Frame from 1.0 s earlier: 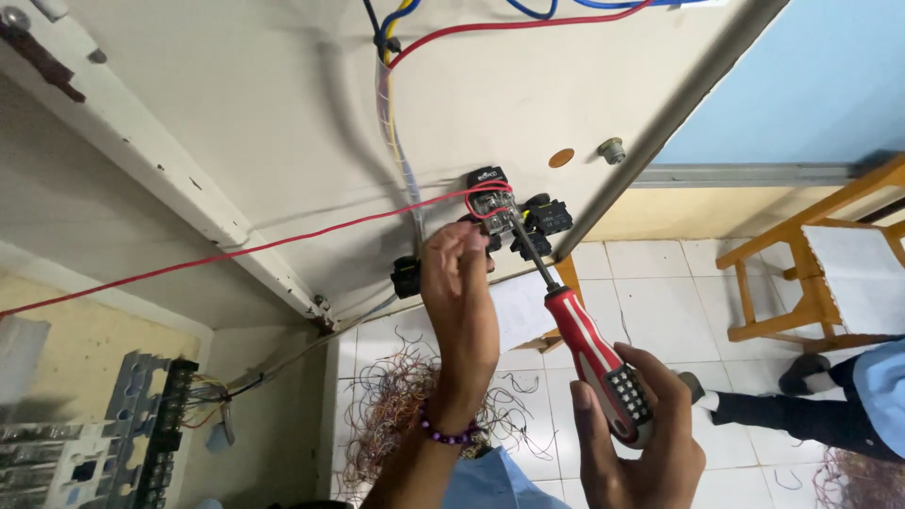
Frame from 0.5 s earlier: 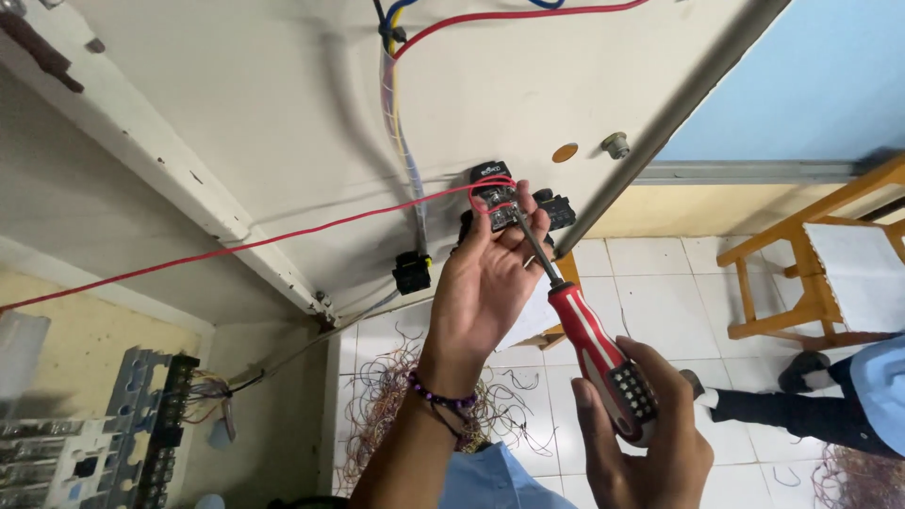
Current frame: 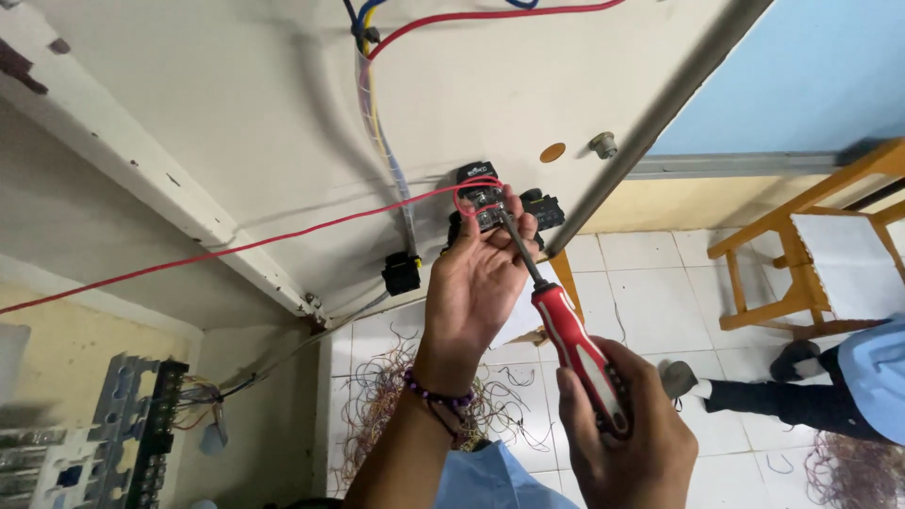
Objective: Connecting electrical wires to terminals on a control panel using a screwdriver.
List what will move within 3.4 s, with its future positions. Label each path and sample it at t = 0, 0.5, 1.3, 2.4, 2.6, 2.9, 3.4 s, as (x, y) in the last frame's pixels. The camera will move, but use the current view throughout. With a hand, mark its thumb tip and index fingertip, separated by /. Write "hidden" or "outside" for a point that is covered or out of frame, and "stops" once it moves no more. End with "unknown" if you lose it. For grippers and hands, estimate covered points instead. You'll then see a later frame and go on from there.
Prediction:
red and white screwdriver: (567, 331) (564, 324) (548, 330) (554, 326) (541, 318) (559, 322) (641, 351)
left hand: (473, 213)/(480, 203) (471, 211)/(469, 207) (472, 213)/(493, 197) (468, 207)/(485, 195) (471, 208)/(493, 195) (470, 204)/(495, 187) (481, 238)/(517, 211)
right hand: (572, 375)/(596, 342) (568, 364)/(574, 331) (543, 356)/(553, 342) (569, 324)/(525, 326) (545, 328)/(519, 328) (575, 317)/(520, 315) (594, 361)/(593, 369)

